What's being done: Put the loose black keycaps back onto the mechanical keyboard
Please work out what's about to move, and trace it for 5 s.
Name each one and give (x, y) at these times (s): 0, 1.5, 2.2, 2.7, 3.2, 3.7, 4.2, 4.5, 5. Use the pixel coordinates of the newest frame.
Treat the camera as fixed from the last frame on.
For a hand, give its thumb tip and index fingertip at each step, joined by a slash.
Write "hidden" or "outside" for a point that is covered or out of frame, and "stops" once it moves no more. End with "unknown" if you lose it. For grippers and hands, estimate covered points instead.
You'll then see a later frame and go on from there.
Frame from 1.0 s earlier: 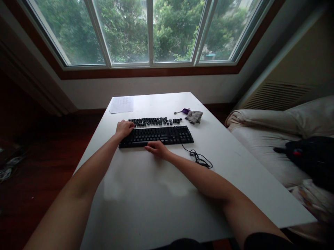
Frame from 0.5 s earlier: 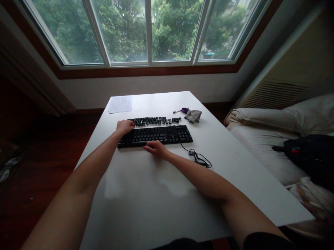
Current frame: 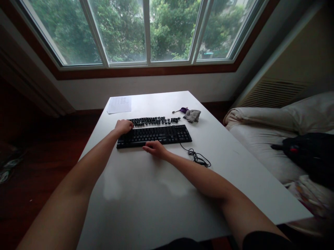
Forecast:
black keycap: (132, 127) (136, 130) (140, 131) (141, 138) (144, 140) stops
left hand: (131, 128)/(132, 128) (135, 132)/(138, 128) (140, 134)/(142, 130) (142, 140)/(141, 135) (144, 142)/(144, 139) stops
right hand: (143, 148)/(149, 151) (143, 148)/(149, 151) (143, 148)/(149, 151) (149, 138)/(151, 143) (147, 141)/(147, 138) (147, 142)/(147, 140) stops

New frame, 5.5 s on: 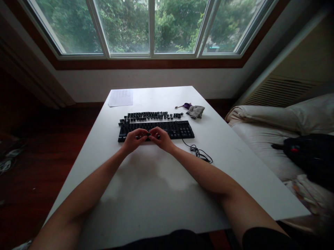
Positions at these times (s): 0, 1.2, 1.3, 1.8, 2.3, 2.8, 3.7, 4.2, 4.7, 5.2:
black keycap: (148, 135) (128, 126) (127, 126) (124, 125) (121, 125) (121, 126) (128, 126) (134, 128) (125, 125) (124, 126)
left hand: (147, 137)/(148, 133) (128, 128)/(128, 125) (128, 128)/(128, 124) (124, 126)/(124, 124) (120, 125)/(119, 123) (121, 126)/(120, 124) (128, 128)/(128, 124) (134, 130)/(135, 127) (124, 126)/(124, 123) (123, 128)/(123, 125)

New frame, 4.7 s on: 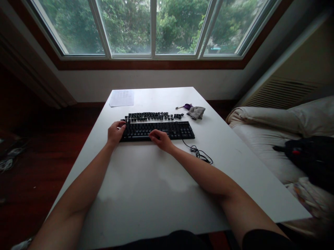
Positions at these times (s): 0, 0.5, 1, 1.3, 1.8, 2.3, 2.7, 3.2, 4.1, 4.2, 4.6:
black keycap: hidden hidden hidden hidden hidden (125, 119) (128, 122) (135, 128) stops
right hand: (151, 138)/(150, 138) (151, 138)/(150, 138) (150, 137)/(149, 137) (140, 129)/(140, 129) (130, 119)/(128, 118) (127, 121)/(126, 121) (130, 122)/(127, 122) (135, 131)/(135, 128) (135, 133)/(134, 129) (135, 133)/(134, 129) (134, 130)/(133, 127)

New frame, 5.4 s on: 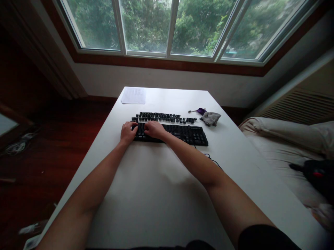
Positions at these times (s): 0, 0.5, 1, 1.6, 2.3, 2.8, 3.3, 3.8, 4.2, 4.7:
left hand: (137, 127)/(138, 125) (137, 127)/(138, 125) (138, 128)/(138, 125) (142, 129)/(143, 126) (142, 130)/(143, 128) (142, 131)/(143, 129) stops

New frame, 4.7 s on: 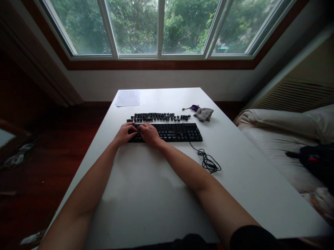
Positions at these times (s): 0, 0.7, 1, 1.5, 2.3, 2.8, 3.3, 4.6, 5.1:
grey cloth: (204, 114) (204, 114) (204, 114) (204, 114) (204, 114) (204, 114) (204, 114) (206, 112) (213, 114)
left hand: (136, 133)/(136, 131) (136, 133)/(136, 132) (136, 133)/(136, 132) (136, 134)/(136, 132) (130, 129)/(132, 128) (135, 132)/(137, 131) stops
right hand: (141, 131)/(139, 131) (140, 132)/(137, 132) (140, 132)/(137, 132) (140, 132)/(137, 133) (140, 132)/(137, 131) (143, 130)/(140, 130) (151, 121)/(148, 121) (198, 117)/(195, 115) (200, 119)/(205, 117)

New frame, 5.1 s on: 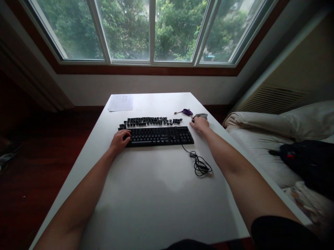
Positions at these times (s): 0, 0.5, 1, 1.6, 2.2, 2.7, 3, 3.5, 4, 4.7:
keycap puller: (193, 120) (194, 120) (165, 114) (128, 126) (126, 129) (130, 130) (131, 130) (134, 129) (135, 127) (148, 123)
right hand: (191, 123)/(195, 121) (194, 122)/(195, 123) (165, 116)/(165, 116) (130, 129)/(130, 128) (127, 133)/(127, 132) (131, 133)/(131, 132) (131, 132)/(132, 131) (133, 131)/(134, 131) (135, 129)/(136, 129) (148, 126)/(147, 125)

